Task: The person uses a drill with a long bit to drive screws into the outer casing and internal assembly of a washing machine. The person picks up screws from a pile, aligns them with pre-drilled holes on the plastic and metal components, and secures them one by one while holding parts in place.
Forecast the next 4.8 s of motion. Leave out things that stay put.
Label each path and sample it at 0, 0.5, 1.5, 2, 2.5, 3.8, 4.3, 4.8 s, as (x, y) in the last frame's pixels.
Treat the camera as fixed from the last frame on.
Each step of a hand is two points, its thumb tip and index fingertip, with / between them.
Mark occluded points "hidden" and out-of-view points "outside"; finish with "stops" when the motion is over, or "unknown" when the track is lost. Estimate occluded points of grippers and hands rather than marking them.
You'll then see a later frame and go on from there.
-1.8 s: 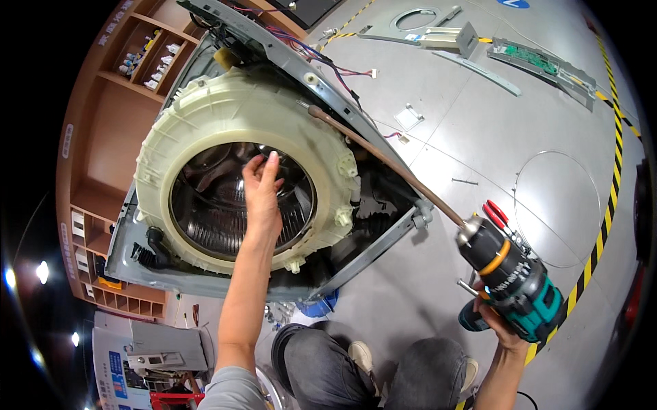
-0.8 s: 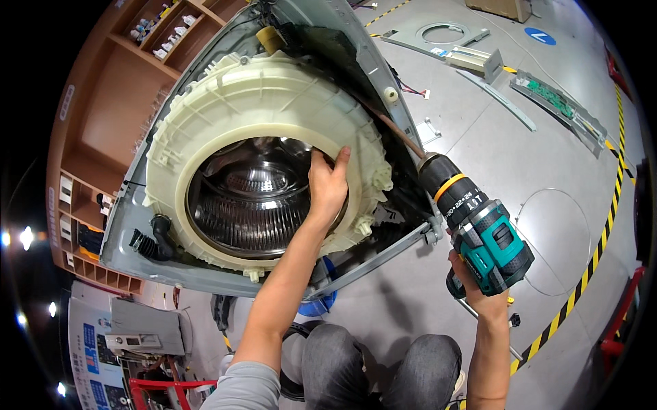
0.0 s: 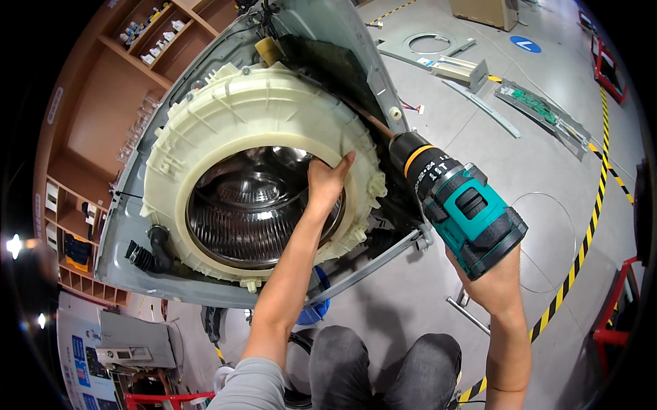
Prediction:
teal cordless drill with long socket bit: (452, 197) (447, 183) (433, 200) (455, 209) (576, 311) (512, 336) (462, 319) (429, 342)
left hand: (353, 154)/(346, 150) (351, 157)/(346, 153) (351, 156)/(346, 156) (351, 155)/(347, 153) (279, 255)/(254, 249) (263, 254)/(223, 270) (295, 304)/(277, 296) (274, 321)/(273, 323)
right hand: (447, 246)/(458, 230) (446, 230)/(457, 217) (474, 213)/(465, 173) (486, 233)/(484, 185) (533, 306)/(539, 285) (472, 342)/(482, 320) (441, 321)/(449, 298) (419, 343)/(428, 323)

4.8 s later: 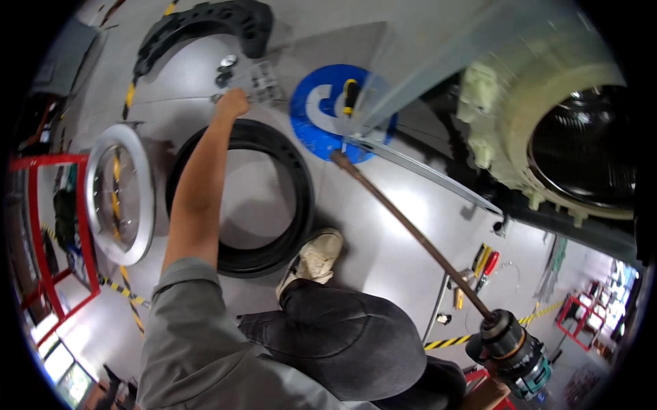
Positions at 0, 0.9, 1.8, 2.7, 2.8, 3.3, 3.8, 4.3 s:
teal cordless drill with long socket bit: (513, 354) (524, 358) (533, 359) (454, 384) (463, 387) (462, 357) (469, 328) (466, 347)
silver screw: hidden (348, 163) (371, 148) (428, 136) (433, 136) (406, 128) (420, 122) (435, 116)
left hand: (245, 99)/(239, 99) (334, 161)/(352, 153) (371, 157)/(392, 150) (420, 143)/(439, 142) (423, 143)/(441, 144) (393, 126)/(409, 131) (375, 135)/(386, 135) (438, 127)/(452, 132)
right hand: (506, 348)/(512, 334) (493, 366)/(498, 344) (501, 373)/(509, 349) (463, 382)/(480, 360) (471, 382)/(488, 359) (462, 359)/(483, 341) (471, 331)/(483, 311) (461, 338)/(475, 323)

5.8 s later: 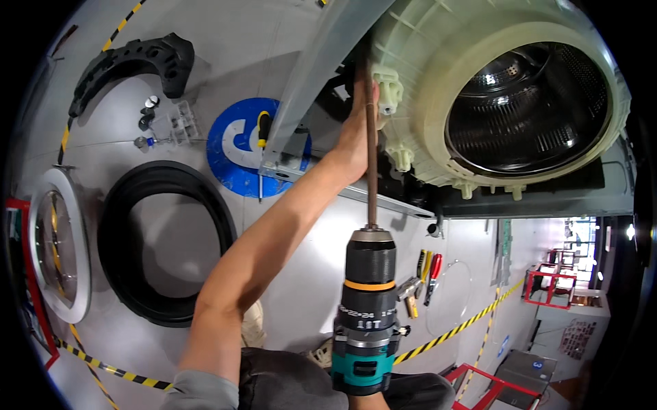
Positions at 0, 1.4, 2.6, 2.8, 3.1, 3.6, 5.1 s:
teal cordless drill with long socket bit: (366, 323) (328, 314) (329, 288) (323, 280) (338, 287) (353, 281) (334, 296)
left hand: (368, 82)/(363, 74) (359, 70)/(374, 67) (349, 63)/(367, 60) (353, 68)/(362, 60) (341, 58)/(362, 56) (359, 70)/(378, 67) (361, 82)/(373, 75)
right hand: (340, 321)/(355, 305) (328, 317)/(361, 278) (365, 305)/(393, 255) (376, 298)/(394, 251) (375, 303)/(399, 249) (381, 306)/(409, 252) (358, 302)/(382, 261)

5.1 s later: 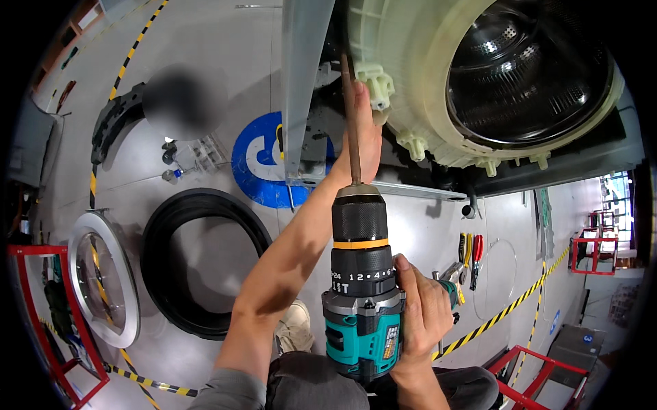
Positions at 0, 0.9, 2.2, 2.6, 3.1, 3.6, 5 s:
teal cordless drill with long socket bit: (362, 294) (348, 288) (355, 277) (348, 279) (350, 281) (349, 272) (420, 349)
left hand: (357, 82)/(371, 71) (316, 73)/(351, 82) (326, 61)/(349, 86) (324, 60)/(348, 89) (328, 62)/(350, 91) (323, 62)/(350, 90) (356, 199)/(348, 211)
right hand: (387, 298)/(404, 255) (386, 294)/(388, 257) (383, 286)/(395, 244) (384, 282)/(395, 246) (385, 285)/(395, 246) (393, 282)/(405, 241) (421, 371)/(438, 335)

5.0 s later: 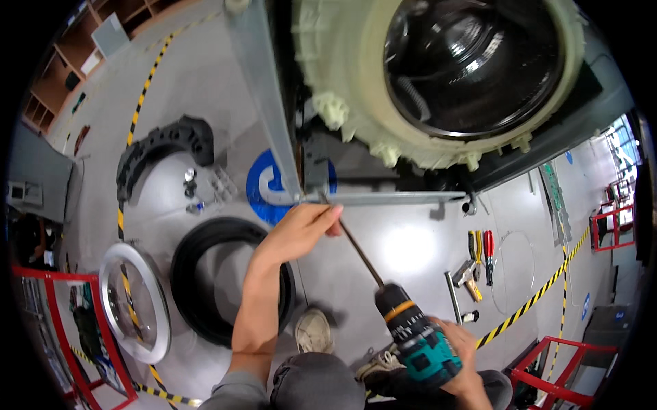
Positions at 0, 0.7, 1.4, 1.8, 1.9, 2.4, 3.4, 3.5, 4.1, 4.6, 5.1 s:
teal cordless drill with long socket bit: (416, 336) (460, 314) (494, 348) (601, 355) (595, 351) (520, 323) hidden hidden hidden hidden hidden
silver screw: hidden hidden hidden hidden hidden hidden (101, 236) hidden hidden hidden outside
left hand: (338, 205)/(337, 218) (363, 63)/(307, 59) outside (371, 138)/(327, 113) (282, 248)/(272, 239) (199, 200)/(197, 197) (85, 221)/(109, 211) unknown
right hand: (420, 359)/(431, 321) (475, 331)/(474, 309) (521, 363)/(514, 330) unknown

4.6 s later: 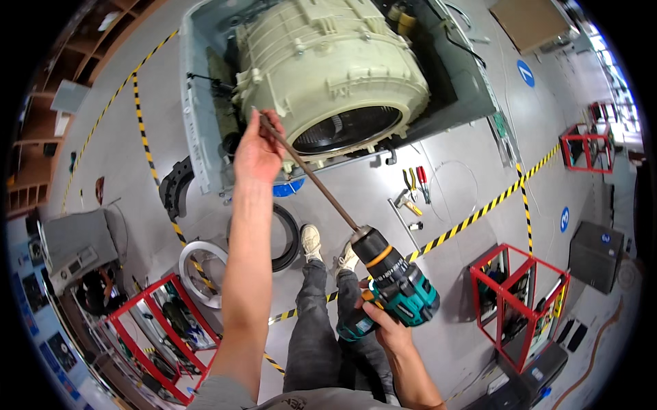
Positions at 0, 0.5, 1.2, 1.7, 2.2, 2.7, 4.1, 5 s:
teal cordless drill with long socket bit: (395, 280) (351, 249) (332, 258) (329, 255) (325, 247) (321, 248) (300, 235) (301, 231)
silver screw: (256, 111) (257, 89) (260, 85) (261, 86) (260, 83) (256, 80) hidden hidden
left hand: (253, 113)/(266, 113) (263, 93)/(269, 95) (264, 91)/(264, 92) (266, 93)/(261, 92) (262, 90)/(259, 88) (256, 138)/(244, 119) (266, 143)/(253, 123) (267, 143)/(253, 123)
right hand: (365, 306)/(367, 286) (318, 269)/(330, 244) (293, 270)/(309, 247) (292, 268)/(307, 246) (289, 258)/(301, 238) (290, 257)/(295, 242) (299, 231)/(309, 213) (305, 228)/(310, 208)

